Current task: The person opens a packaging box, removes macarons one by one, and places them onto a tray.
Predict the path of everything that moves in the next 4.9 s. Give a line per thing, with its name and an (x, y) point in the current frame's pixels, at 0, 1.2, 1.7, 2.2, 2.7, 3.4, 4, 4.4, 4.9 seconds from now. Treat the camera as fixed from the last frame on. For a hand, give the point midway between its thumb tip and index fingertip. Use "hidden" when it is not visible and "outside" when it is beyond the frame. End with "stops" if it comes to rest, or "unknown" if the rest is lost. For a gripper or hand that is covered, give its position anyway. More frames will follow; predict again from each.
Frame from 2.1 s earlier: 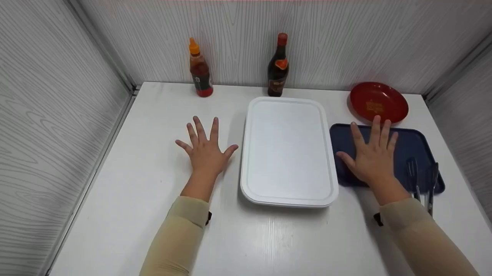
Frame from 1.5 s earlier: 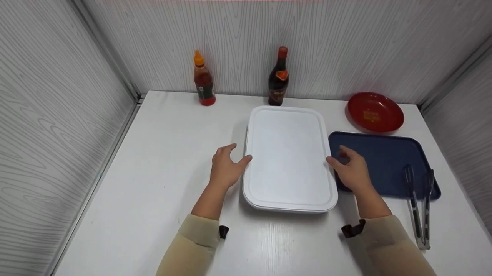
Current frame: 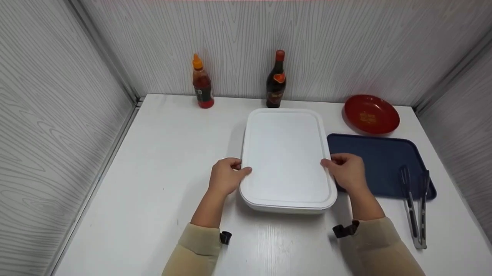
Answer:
white rectangular box lid: (288, 157) (253, 149) (232, 147) (217, 148) (201, 148) (187, 152) (197, 160) (191, 156) (190, 154)
left hand: (242, 161) (208, 156) (185, 154) (171, 154) (154, 154) (140, 155) (151, 159) (150, 159) (154, 151)
right hand: (322, 155) (294, 150) (272, 155) (254, 163) (232, 166) (209, 170) (198, 173) (211, 177) (253, 170)

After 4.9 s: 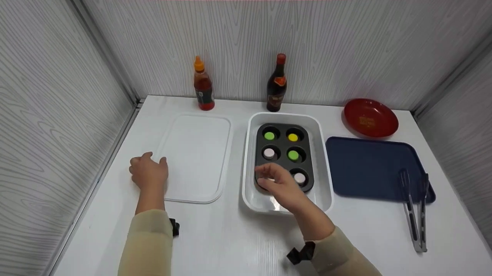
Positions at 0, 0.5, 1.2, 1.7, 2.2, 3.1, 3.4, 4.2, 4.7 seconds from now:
metal tongs: (415, 209) (415, 209) (415, 209) (415, 209) (415, 209) (418, 203) (421, 192) (355, 146) (319, 132)
left hand: (155, 152) (212, 149) (247, 170) (248, 171) (248, 174) stops
right hand: (254, 172) (302, 161) (363, 167) (400, 189) (422, 208) (419, 215) (422, 205) (362, 159) (326, 144)

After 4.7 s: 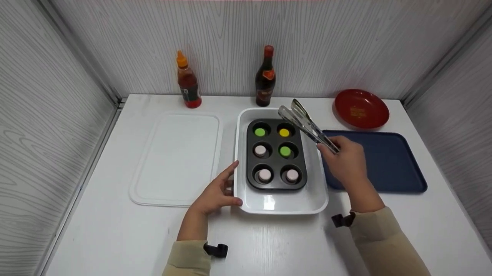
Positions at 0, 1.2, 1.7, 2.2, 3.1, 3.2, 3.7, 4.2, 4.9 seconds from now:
metal tongs: (311, 129) (280, 129) (277, 132) (286, 160) (284, 178) (283, 178) (282, 177) (282, 174) (285, 171)
right hand: (318, 140) (289, 133) (288, 137) (309, 164) (304, 178) (303, 179) (300, 179) (299, 184) (299, 184)

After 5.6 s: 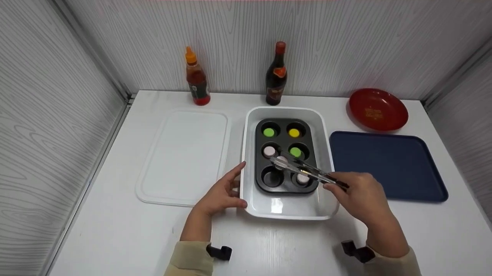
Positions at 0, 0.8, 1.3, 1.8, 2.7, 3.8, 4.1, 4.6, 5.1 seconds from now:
metal tongs: (309, 170) (347, 147) (366, 141) (371, 142) (361, 151) (365, 146) (363, 142) (350, 142) (309, 157)
pale pink macaron: (281, 162) (326, 130) (350, 119) (358, 123) (346, 136) stops
right hand: (322, 178) (359, 160) (375, 153) (378, 154) (366, 160) (373, 157) (370, 154) (358, 154) (324, 167)

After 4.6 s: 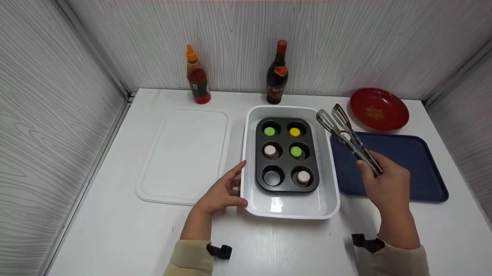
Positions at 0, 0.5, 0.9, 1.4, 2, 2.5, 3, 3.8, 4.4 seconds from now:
metal tongs: (351, 141) (310, 156) (301, 162) (295, 162) (293, 161) (290, 160) (290, 159) (307, 149) (347, 138)
pale pink macaron: (270, 150) (270, 150) (270, 150) (270, 150) (270, 150) (270, 150) (270, 149) (283, 135) (328, 124)
right hand: (359, 153) (324, 166) (314, 170) (307, 173) (303, 170) (299, 169) (301, 167) (317, 157) (357, 149)

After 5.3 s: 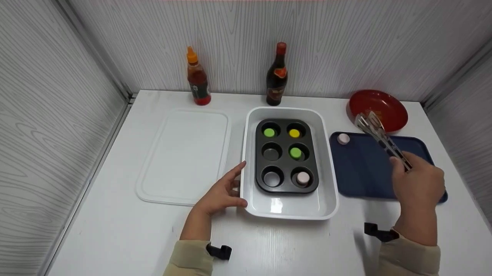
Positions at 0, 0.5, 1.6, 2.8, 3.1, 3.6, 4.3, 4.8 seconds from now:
metal tongs: (385, 142) (399, 145) (396, 152) (399, 150) (399, 149) (391, 144) (362, 137) (325, 136)
pale pink macaron: (369, 123) (382, 127) (377, 139) stops
right hand: (396, 150) (409, 155) (405, 160) (409, 158) (409, 157) (400, 152) (371, 146) (337, 144)

